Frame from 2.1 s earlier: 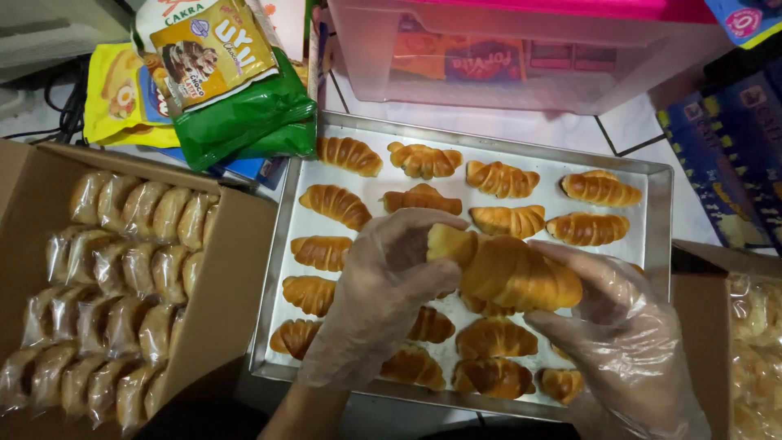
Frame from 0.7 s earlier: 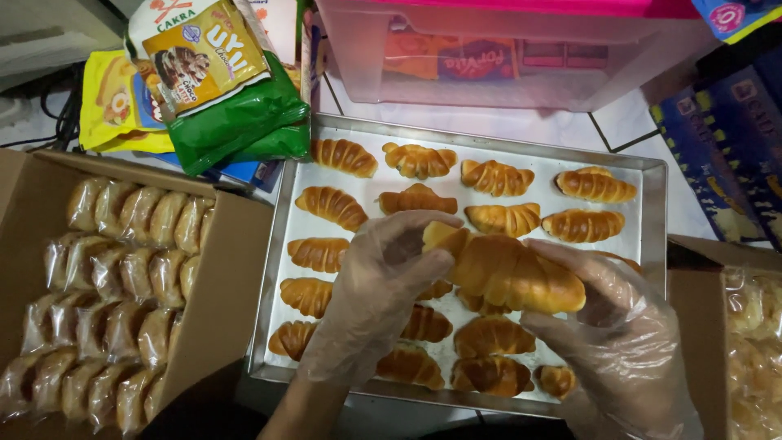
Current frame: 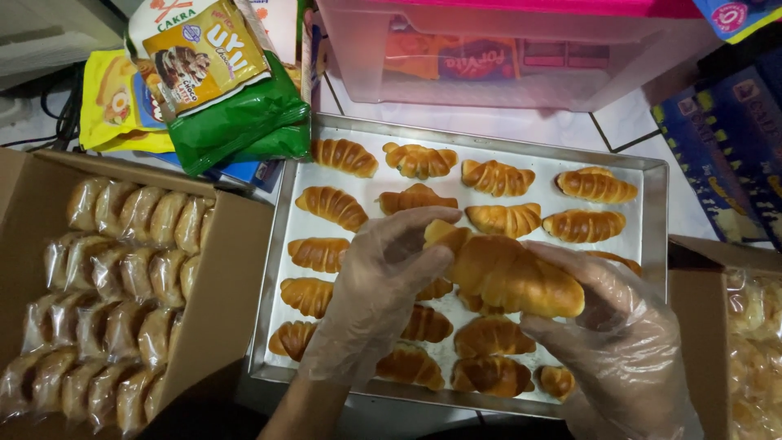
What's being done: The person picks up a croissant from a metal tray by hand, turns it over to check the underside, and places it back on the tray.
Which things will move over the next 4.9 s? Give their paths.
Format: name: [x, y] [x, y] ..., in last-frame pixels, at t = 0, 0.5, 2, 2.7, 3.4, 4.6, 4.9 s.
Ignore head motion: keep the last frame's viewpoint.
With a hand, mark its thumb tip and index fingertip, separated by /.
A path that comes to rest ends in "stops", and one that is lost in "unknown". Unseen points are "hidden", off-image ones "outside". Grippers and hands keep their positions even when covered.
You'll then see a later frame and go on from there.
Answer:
right hand: [513, 318]/[538, 251] [510, 318]/[535, 253] [509, 332]/[528, 255] [511, 329]/[530, 257] [517, 326]/[534, 252] [518, 334]/[533, 258] [520, 340]/[533, 264]

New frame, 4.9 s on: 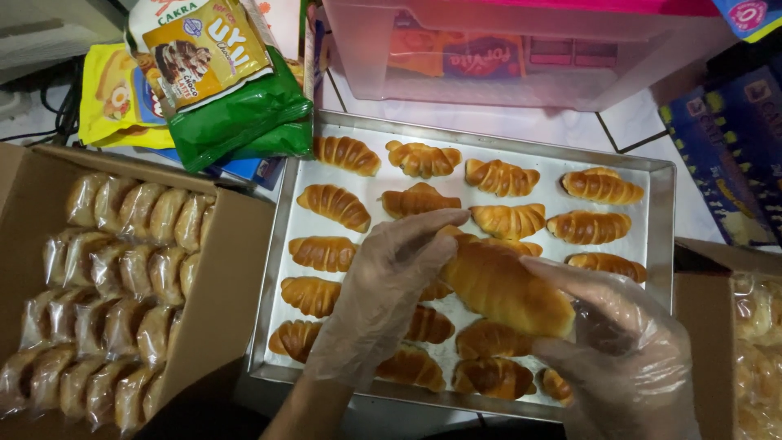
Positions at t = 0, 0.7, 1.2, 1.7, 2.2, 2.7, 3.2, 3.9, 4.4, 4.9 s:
golden-brown croissant: [503, 282] [496, 280] [502, 273] [506, 265] [508, 263] [506, 261] [503, 257] [503, 250] stops
left hand: [452, 236]/[470, 216] [448, 234]/[464, 204] [449, 244]/[463, 203] [449, 252]/[455, 190] [450, 260]/[450, 195] [451, 262]/[452, 201] [446, 257]/[445, 194] [450, 257]/[451, 202] stops
right hand: [525, 347]/[539, 267] [521, 340]/[530, 267] [535, 330]/[548, 257] [550, 320]/[556, 254] [542, 314]/[556, 256] [545, 310]/[559, 258] [544, 299]/[553, 253] [553, 289]/[555, 247] [549, 283]/[552, 242] [548, 280]/[547, 242]

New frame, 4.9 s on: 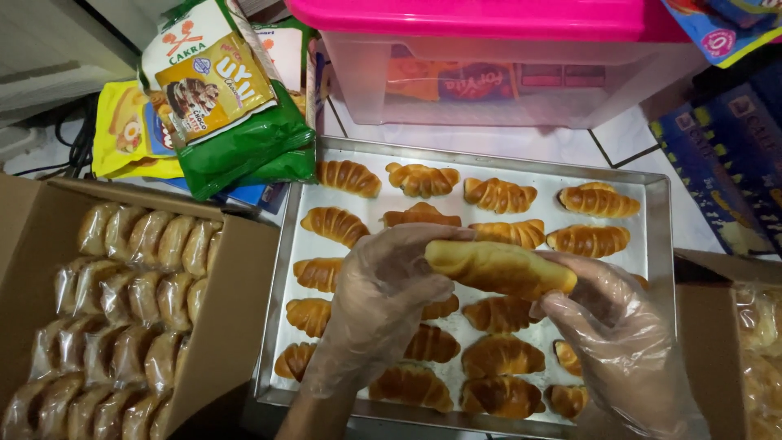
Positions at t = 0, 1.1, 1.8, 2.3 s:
golden-brown croissant: [499, 269] [489, 266] [488, 286] [482, 294]
left hand: [453, 282]/[452, 232] [456, 283]/[451, 230] [480, 334]/[468, 252] [480, 346]/[462, 265]
right hand: [548, 298]/[545, 261] [546, 282]/[520, 256] [537, 270]/[508, 267] [536, 279]/[516, 274]

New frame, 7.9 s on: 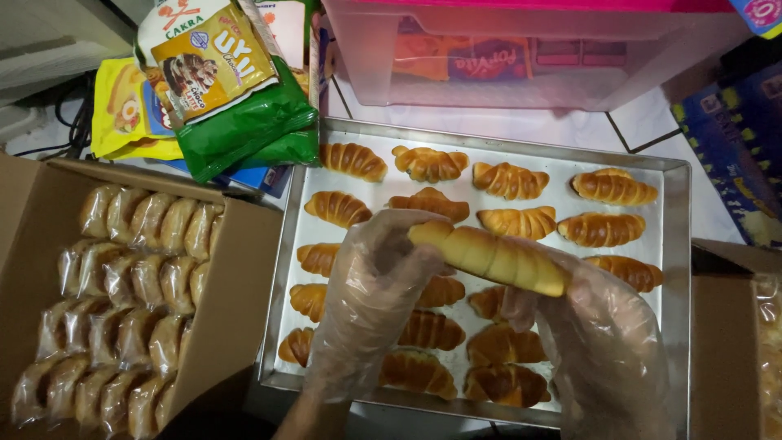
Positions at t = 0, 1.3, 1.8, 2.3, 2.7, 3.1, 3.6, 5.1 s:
golden-brown croissant: [489, 257] [489, 258] [488, 260] [490, 258] [487, 262] [488, 265] [494, 271] [505, 300]
left hand: [442, 241]/[449, 227] [444, 240]/[454, 222] [446, 240]/[457, 217] [449, 234]/[462, 224] [439, 231]/[456, 233] [439, 228]/[454, 243] [441, 232]/[460, 245] [481, 246]/[476, 306]

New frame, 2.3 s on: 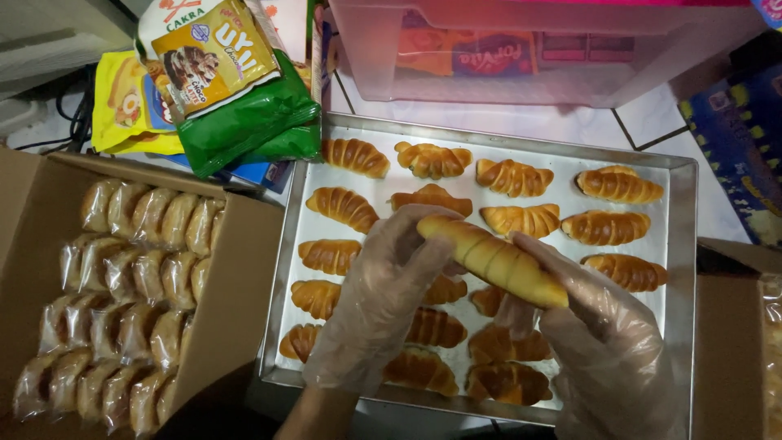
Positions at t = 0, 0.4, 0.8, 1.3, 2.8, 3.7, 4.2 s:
golden-brown croissant: [492, 259] [489, 262] [490, 266] [496, 272] [507, 301] [518, 300] [533, 271]
left hand: [450, 234]/[464, 224] [440, 231]/[458, 233] [441, 228]/[455, 242] [442, 232]/[461, 244] [482, 245]/[477, 307] [485, 247]/[501, 299] [467, 236]/[452, 308]

